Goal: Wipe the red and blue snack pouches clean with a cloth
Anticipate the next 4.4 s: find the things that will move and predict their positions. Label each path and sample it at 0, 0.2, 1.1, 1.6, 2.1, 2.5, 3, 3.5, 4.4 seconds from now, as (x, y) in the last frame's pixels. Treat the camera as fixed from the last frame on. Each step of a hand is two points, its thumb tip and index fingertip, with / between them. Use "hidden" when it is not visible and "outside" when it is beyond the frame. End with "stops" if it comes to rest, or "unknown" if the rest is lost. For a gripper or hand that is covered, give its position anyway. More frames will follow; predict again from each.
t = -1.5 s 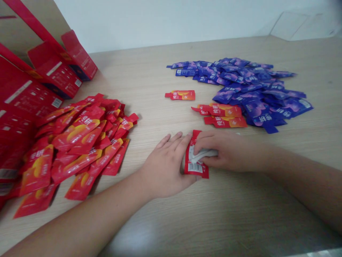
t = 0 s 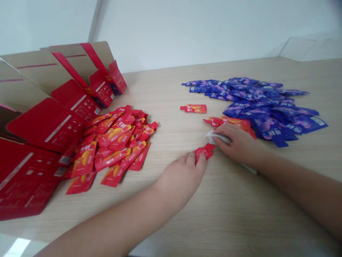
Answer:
white cloth: (217, 138) (216, 139) (209, 147) (213, 141) (217, 131) (214, 136) (205, 158) (204, 165) (205, 159)
red snack pouch: (203, 153) (183, 141) (111, 127) stops
red snack pouch: (194, 109) (194, 109) (194, 109) (198, 109) (200, 147) (201, 152) (201, 166) (197, 156) (201, 159)
left hand: (194, 167)/(202, 158) (180, 143)/(177, 145) (187, 130)/(186, 119) (206, 112)/(197, 106) (203, 151)/(204, 139) (206, 158)/(196, 137) (202, 180)/(205, 137) (206, 180)/(203, 137) (207, 182)/(202, 136)
right hand: (214, 139)/(212, 136) (212, 140)/(210, 137) (208, 152)/(205, 151) (205, 147)/(211, 128) (214, 134)/(218, 123) (214, 140)/(212, 133) (206, 165)/(198, 156) (202, 170)/(198, 169) (206, 163)/(199, 157)

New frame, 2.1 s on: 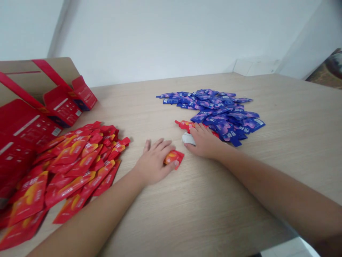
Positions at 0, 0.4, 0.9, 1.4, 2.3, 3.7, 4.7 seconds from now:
white cloth: (189, 140) (185, 146) (175, 169) (176, 177) (175, 170) (175, 168) (176, 164)
red snack pouch: (173, 158) (173, 163) (171, 178) (169, 168) (172, 171) (174, 168) (175, 167)
left hand: (176, 162)/(176, 150) (177, 169)/(168, 149) (175, 192)/(174, 148) (178, 191)/(172, 148) (180, 193)/(173, 148) (181, 190)/(173, 148) (182, 188)/(173, 147)
right hand: (186, 143)/(189, 132) (185, 149)/(183, 143) (176, 176)/(169, 168) (174, 183)/(170, 182) (176, 175)/(170, 169) (174, 170)/(170, 169) (176, 165)/(171, 164)

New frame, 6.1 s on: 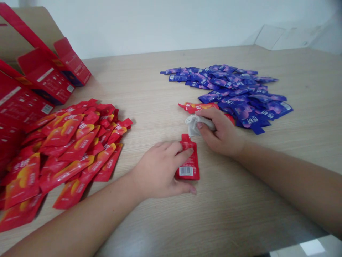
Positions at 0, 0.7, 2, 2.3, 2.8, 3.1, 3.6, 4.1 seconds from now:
white cloth: (198, 124) (191, 157) (187, 142) (192, 144) (188, 154) (191, 141) (187, 165) (193, 137)
red snack pouch: (188, 160) (187, 160) (187, 152) (188, 158) (188, 163) (188, 158) (186, 155) (189, 155)
left hand: (197, 195)/(191, 150) (193, 178)/(189, 135) (186, 168)/(178, 125) (189, 177)/(184, 130) (187, 180)/(189, 135) (188, 175)/(185, 133) stops
right hand: (199, 126)/(196, 115) (191, 160)/(187, 160) (191, 145)/(183, 145) (191, 148)/(184, 145) (196, 158)/(190, 162) (195, 145)/(188, 145) (190, 172)/(185, 176) (193, 140)/(184, 136)

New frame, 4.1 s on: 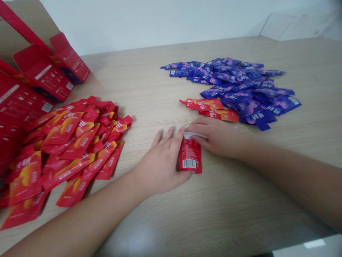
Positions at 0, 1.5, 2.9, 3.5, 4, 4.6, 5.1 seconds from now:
white cloth: (194, 134) (196, 164) (198, 123) (198, 125) (196, 128) (193, 135) (192, 136)
red snack pouch: (190, 153) (188, 151) (179, 160) (4, 120) hidden hidden hidden
red snack pouch: (208, 105) (208, 105) (208, 105) (208, 105) (208, 105) (211, 104) (199, 115)
red snack pouch: (192, 104) (192, 104) (192, 104) (192, 104) (192, 104) (202, 108) (202, 105)
left hand: (190, 171)/(186, 130) (191, 171)/(187, 132) (168, 178)/(188, 166) (75, 135)/(95, 139) (85, 125)/(86, 118) (203, 113)/(202, 100) (190, 109)/(191, 99)
right hand: (194, 137)/(186, 134) (200, 168)/(194, 175) (197, 124)/(194, 119) (195, 126)/(193, 122) (194, 129)/(191, 125) (193, 139)/(187, 132) (192, 140)/(188, 135)

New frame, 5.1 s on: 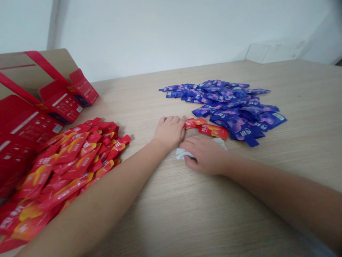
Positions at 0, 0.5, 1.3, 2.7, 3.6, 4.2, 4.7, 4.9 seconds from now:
white cloth: (186, 153) (186, 153) (186, 155) (184, 169) (178, 189) (181, 165) (181, 162) (181, 162)
red snack pouch: (189, 134) (167, 153) (181, 180) (172, 184) (169, 178) (170, 173) (169, 178) (167, 179)
red snack pouch: (193, 124) (185, 126) stops
left hand: (183, 127)/(185, 118) (149, 160)/(163, 151) (187, 200)/(182, 166) (184, 207)/(174, 155) (178, 200)/(179, 157) (178, 211)/(187, 194) (180, 226)/(185, 205) (176, 223)/(180, 209)
right hand: (185, 157)/(182, 152) (186, 157)/(184, 153) (186, 161)/(179, 153) (179, 172)/(175, 168) (179, 196)/(174, 195) (179, 169)/(177, 166) (179, 166)/(176, 163) (179, 165)/(177, 162)

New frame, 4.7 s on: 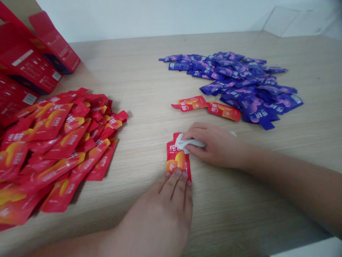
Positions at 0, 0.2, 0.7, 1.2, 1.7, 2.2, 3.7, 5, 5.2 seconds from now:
white cloth: (188, 143) (189, 143) (189, 142) (180, 176) (184, 154) (183, 167) (198, 127) (190, 134) (186, 166)
red snack pouch: (178, 160) (177, 161) (178, 161) (179, 161) (180, 166) (181, 162) (180, 137) (183, 157) (181, 156)
left hand: (188, 207)/(192, 186) (184, 204)/(187, 190) (198, 205)/(183, 179) (187, 195)/(179, 137) (187, 194)/(177, 138) (186, 192)/(175, 130) (171, 167)/(182, 148) (188, 182)/(178, 133) (188, 182)/(177, 133)
right hand: (186, 147)/(182, 144) (187, 147)/(183, 143) (188, 147)/(183, 143) (184, 178)/(177, 173) (183, 155)/(176, 154) (185, 171)/(179, 169) (194, 125)/(191, 122) (188, 139)/(185, 136) (187, 170)/(181, 168)

